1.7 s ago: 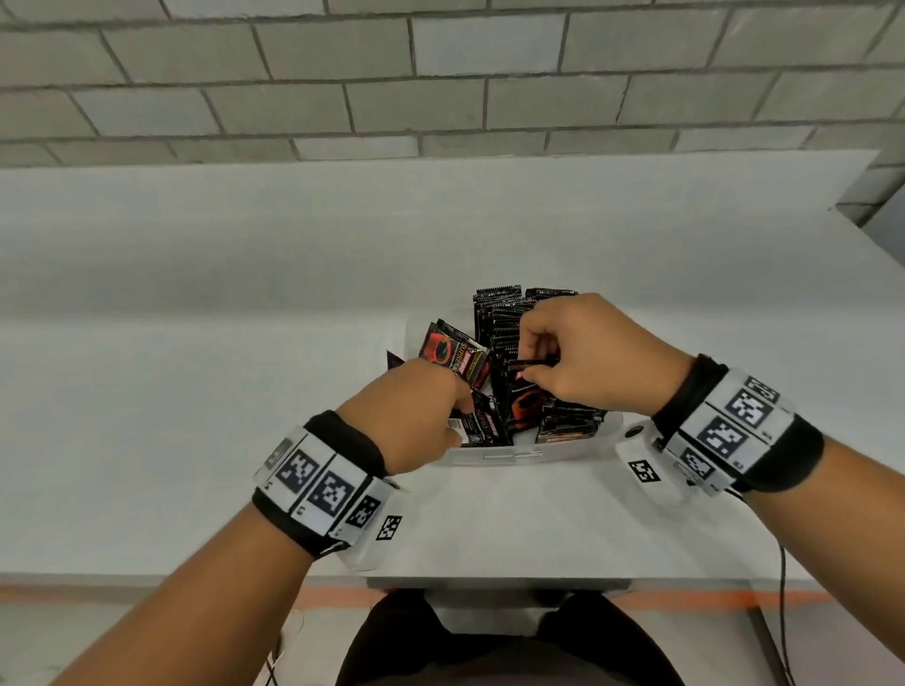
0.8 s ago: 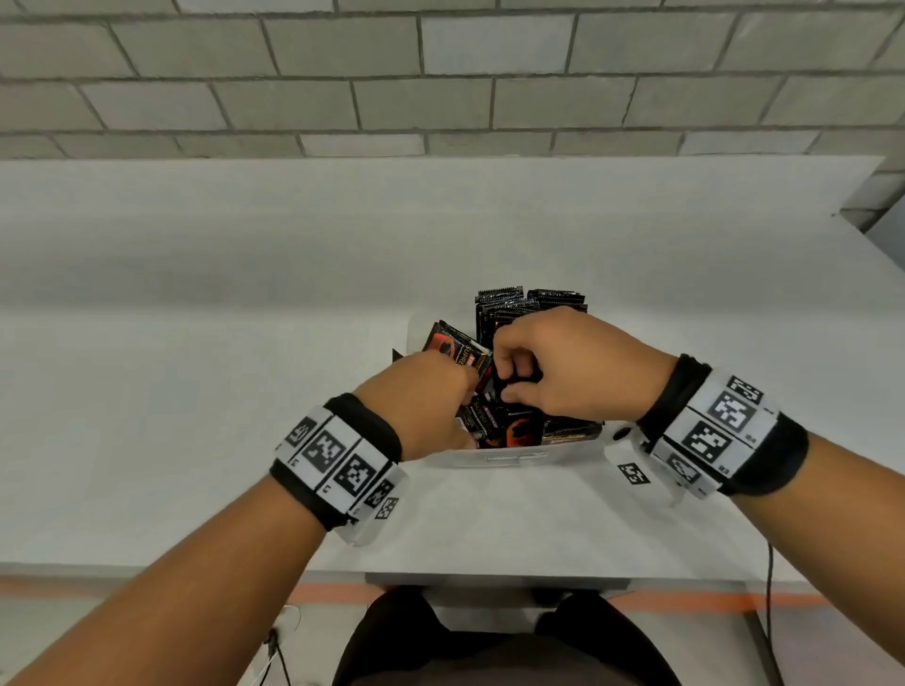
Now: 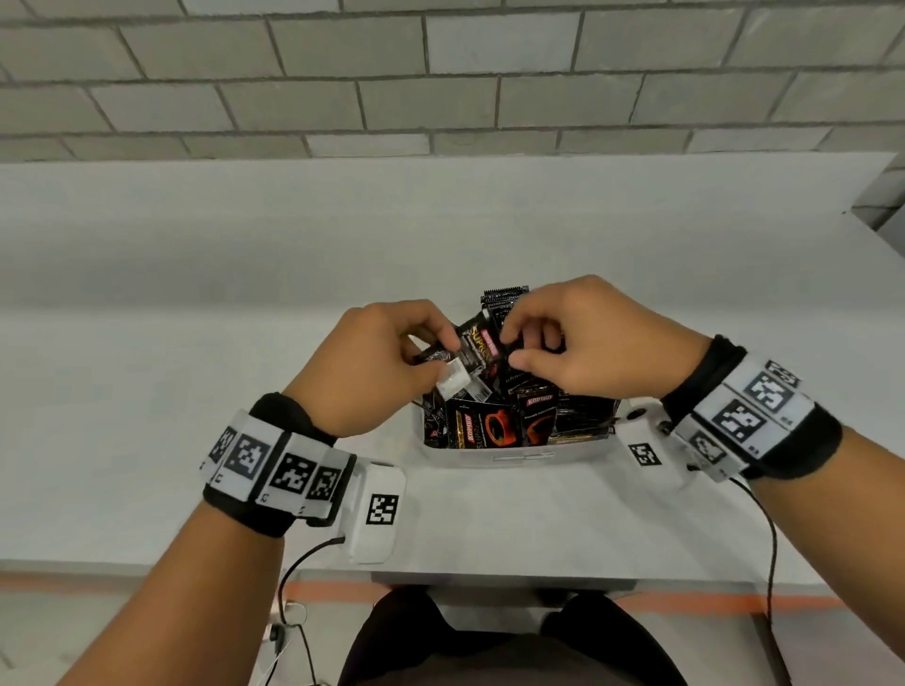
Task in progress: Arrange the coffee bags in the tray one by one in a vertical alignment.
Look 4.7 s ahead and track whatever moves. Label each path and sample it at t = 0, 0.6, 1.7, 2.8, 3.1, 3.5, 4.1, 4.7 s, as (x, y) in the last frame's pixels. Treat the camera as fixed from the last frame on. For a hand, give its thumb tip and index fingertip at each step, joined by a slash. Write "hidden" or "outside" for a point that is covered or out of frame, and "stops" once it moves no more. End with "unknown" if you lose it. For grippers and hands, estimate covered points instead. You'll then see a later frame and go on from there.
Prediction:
black and red coffee sachet: (481, 344) (527, 346) (531, 424) hidden hidden hidden hidden hidden
black and red coffee sachet: (450, 373) (451, 358) (459, 353) (534, 422) (530, 428) (539, 421) (532, 426) hidden
left hand: (447, 367)/(456, 351) (483, 352)/(487, 349) (443, 351)/(446, 328) (530, 413)/(510, 400) (528, 431)/(505, 371) (525, 431)/(516, 383) (504, 430)/(497, 406) (449, 422)/(512, 422)
right hand: (513, 360)/(504, 348) (575, 332)/(535, 322) (530, 407)/(529, 383) (605, 409)/(589, 399) (581, 423)/(560, 359) (603, 421)/(584, 380) (588, 431)/(594, 399) (533, 429)/(509, 406)

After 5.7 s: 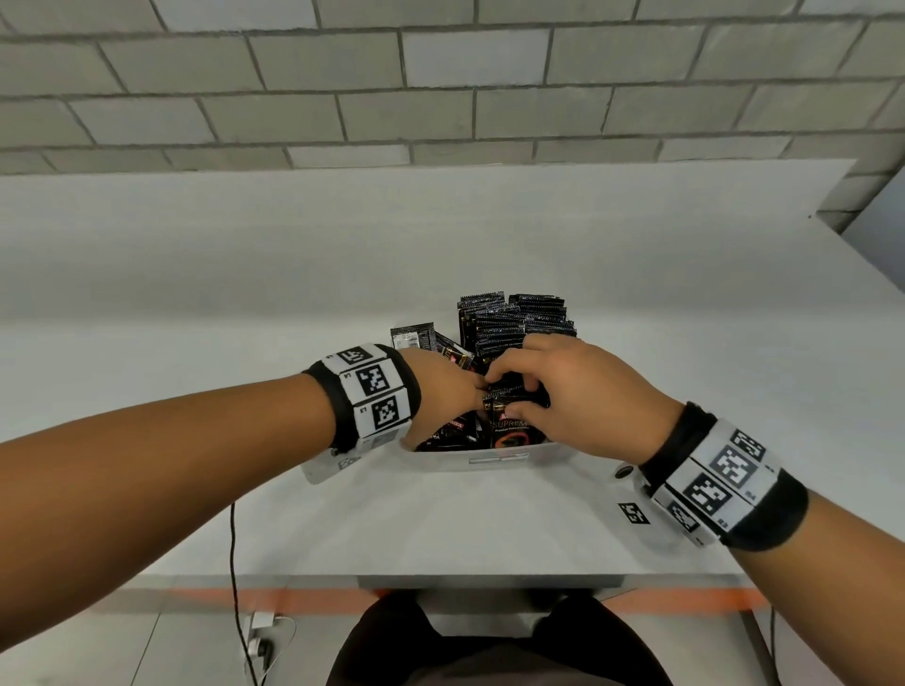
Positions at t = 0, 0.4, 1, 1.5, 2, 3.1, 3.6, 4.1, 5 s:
small bunch of coffee sachets: hidden hidden (427, 361) (458, 379) (427, 353) (402, 360) (433, 381) (431, 354) (434, 389)
black and red coffee sachet: hidden hidden hidden hidden (494, 344) (511, 427) (510, 424) (510, 424) hidden
black and red coffee sachet: hidden hidden hidden hidden hidden hidden (473, 363) (516, 368) (504, 428)
left hand: (417, 433)/(478, 409) (424, 434)/(483, 416) (427, 370)/(460, 342) (483, 387)/(486, 360) (450, 363)/(453, 338) (396, 387)/(415, 352) (456, 392)/(454, 356) (461, 378)/(434, 325) (416, 381)/(393, 358)
right hand: (506, 410)/(484, 380) (507, 408)/(489, 377) (504, 427)/(487, 379) (495, 384)/(492, 308) (513, 359)/(532, 342) (510, 413)/(502, 406) (475, 365)/(478, 324) (521, 365)/(523, 348) (510, 422)/(515, 415)

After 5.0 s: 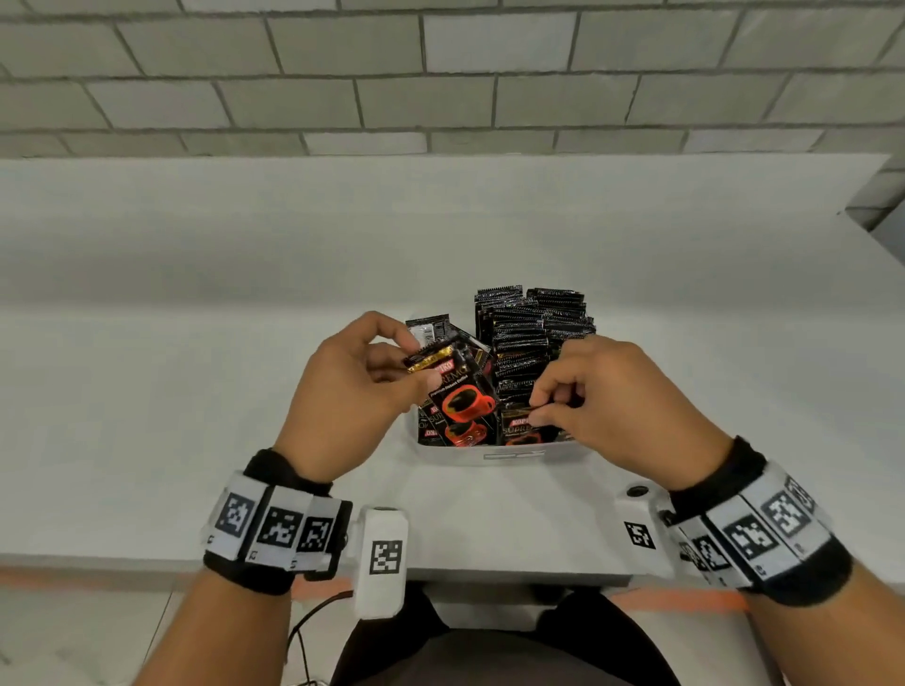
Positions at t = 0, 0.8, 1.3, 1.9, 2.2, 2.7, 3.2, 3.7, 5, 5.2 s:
small bunch of coffee sachets: (452, 383) (523, 427) hidden hidden hidden hidden hidden hidden hidden hidden
bunch of black coffee sachets: hidden hidden hidden hidden hidden hidden hidden (450, 353) (421, 375) (476, 449)
left hand: (434, 375)/(412, 350) (516, 439)/(501, 416) (521, 442)/(497, 424) (545, 434)/(517, 338) (538, 446)/(513, 342) (479, 361)/(454, 309) (432, 357)/(478, 315) (433, 357)/(446, 343) (431, 376)/(449, 361) (473, 456)/(497, 451)
right hand: (528, 419)/(534, 412) (586, 425)/(583, 412) (586, 360)/(590, 337) (594, 344)/(580, 338) (594, 343)/(573, 340) (589, 345)/(569, 341) (507, 443)/(489, 425) (513, 432)/(497, 417) (592, 302)/(574, 316) (587, 344)/(589, 310)

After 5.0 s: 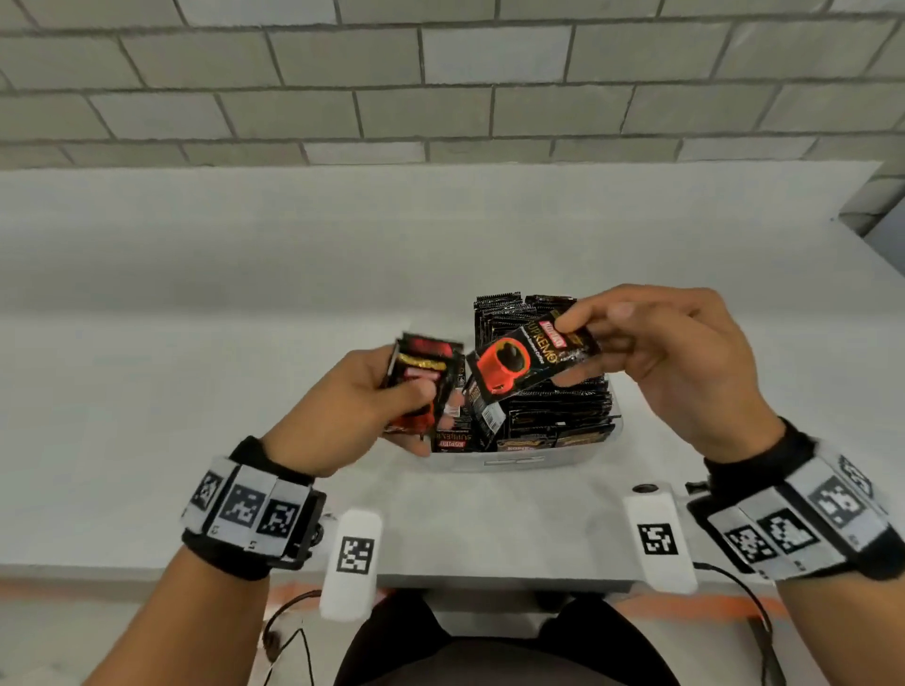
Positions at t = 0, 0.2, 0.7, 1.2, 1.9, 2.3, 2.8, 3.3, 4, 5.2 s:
bunch of black coffee sachets: (421, 382) (476, 455) (459, 462) (459, 469) (459, 315) (545, 297) (502, 317) (560, 303) (579, 309) (502, 334)
black and red coffee sachet: (532, 355) (541, 359) (542, 415) hidden hidden hidden hidden hidden hidden hidden
black and red coffee sachet: (486, 407) (486, 407) (486, 407) (486, 407) (486, 407) (481, 393) (486, 383) hidden hidden hidden
left hand: (431, 383)/(449, 368) (474, 462)/(497, 457) (473, 459)/(493, 441) (473, 465)/(495, 445) (464, 364)/(452, 292) (466, 393)/(483, 356) (463, 334)/(468, 324) (441, 453)/(477, 392) (460, 448)/(481, 394) (471, 339)/(482, 321)
right hand: (590, 309)/(572, 323) (586, 351)/(587, 317) (562, 401)/(571, 386) (526, 437)/(530, 437) (477, 318)/(462, 293) (555, 303)/(547, 282) (507, 323)/(492, 307) (568, 301)/(559, 256) (586, 308)/(582, 262) (509, 329)/(508, 280)

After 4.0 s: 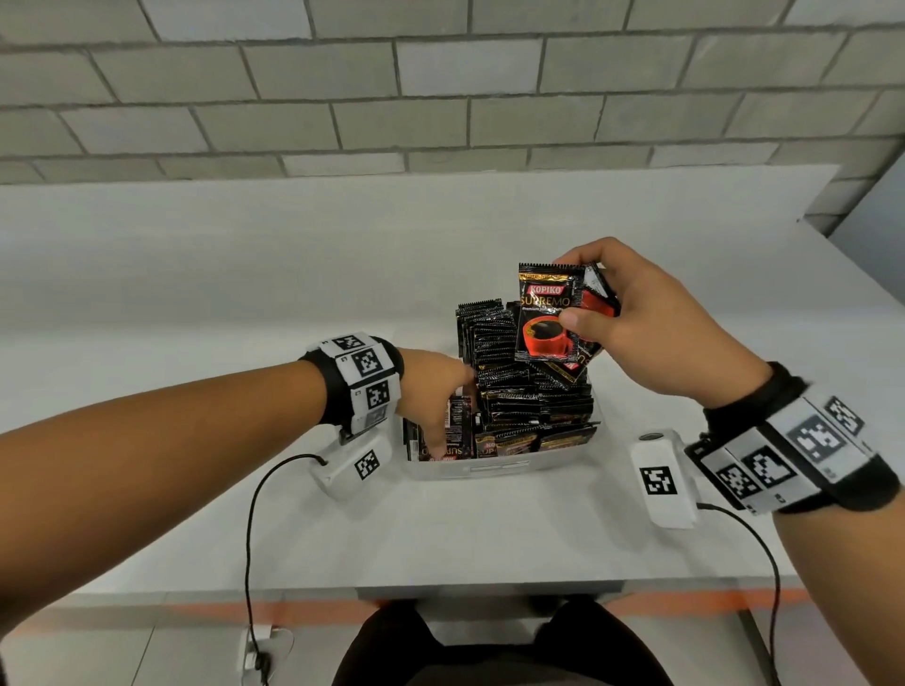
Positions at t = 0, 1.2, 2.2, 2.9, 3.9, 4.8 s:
bunch of black coffee sachets: (556, 314) (483, 341) (485, 325) (443, 302) (323, 326) (355, 336)
black and red coffee sachet: hidden (428, 412) (440, 309) hidden hidden hidden
black and red coffee sachet: hidden hidden hidden hidden (429, 316) (429, 342)
left hand: (446, 456)/(465, 401) (452, 346)/(463, 329) (450, 332)/(452, 320) (456, 333)/(471, 303) (333, 341)/(329, 324) (365, 351)/(360, 337)
right hand: (563, 313)/(557, 269) (489, 336)/(486, 288) (486, 318)/(489, 285) (446, 287)/(451, 260) (440, 291)/(439, 290) (431, 302)/(427, 297)

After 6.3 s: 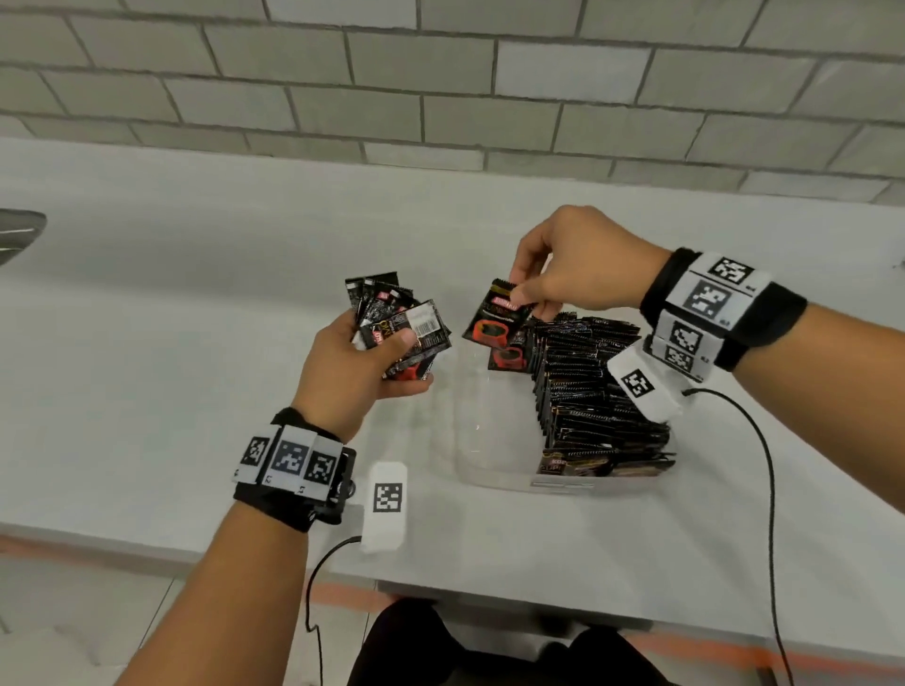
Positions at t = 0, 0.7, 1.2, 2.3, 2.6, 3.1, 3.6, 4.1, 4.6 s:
bunch of black coffee sachets: (396, 325) (429, 338) (447, 334) (403, 328) (412, 335) (422, 336) (382, 324) (400, 333) (415, 333)
black and red coffee sachet: (498, 314) (504, 354) (504, 354) (504, 354) hidden hidden hidden hidden hidden
black and red coffee sachet: hidden hidden (489, 313) (518, 327) (505, 346) (506, 356) (506, 356) hidden hidden
black and red coffee sachet: hidden hidden hidden hidden hidden hidden (509, 330) (508, 346) (511, 353)
left hand: (410, 333)/(405, 315) (443, 346)/(438, 325) (447, 328)/(456, 315) (402, 329)/(405, 316) (409, 336)/(411, 320) (420, 335)/(423, 320) (386, 331)/(389, 319) (399, 338)/(404, 323) (417, 340)/(421, 324)
right hand: (511, 300)/(519, 289) (474, 306)/(490, 292) (500, 310)/(498, 278) (524, 304)/(513, 306) (522, 326)/(521, 324) (494, 307)/(510, 302) (516, 325)/(517, 307) (529, 325)/(517, 322) (540, 338)/(525, 332)

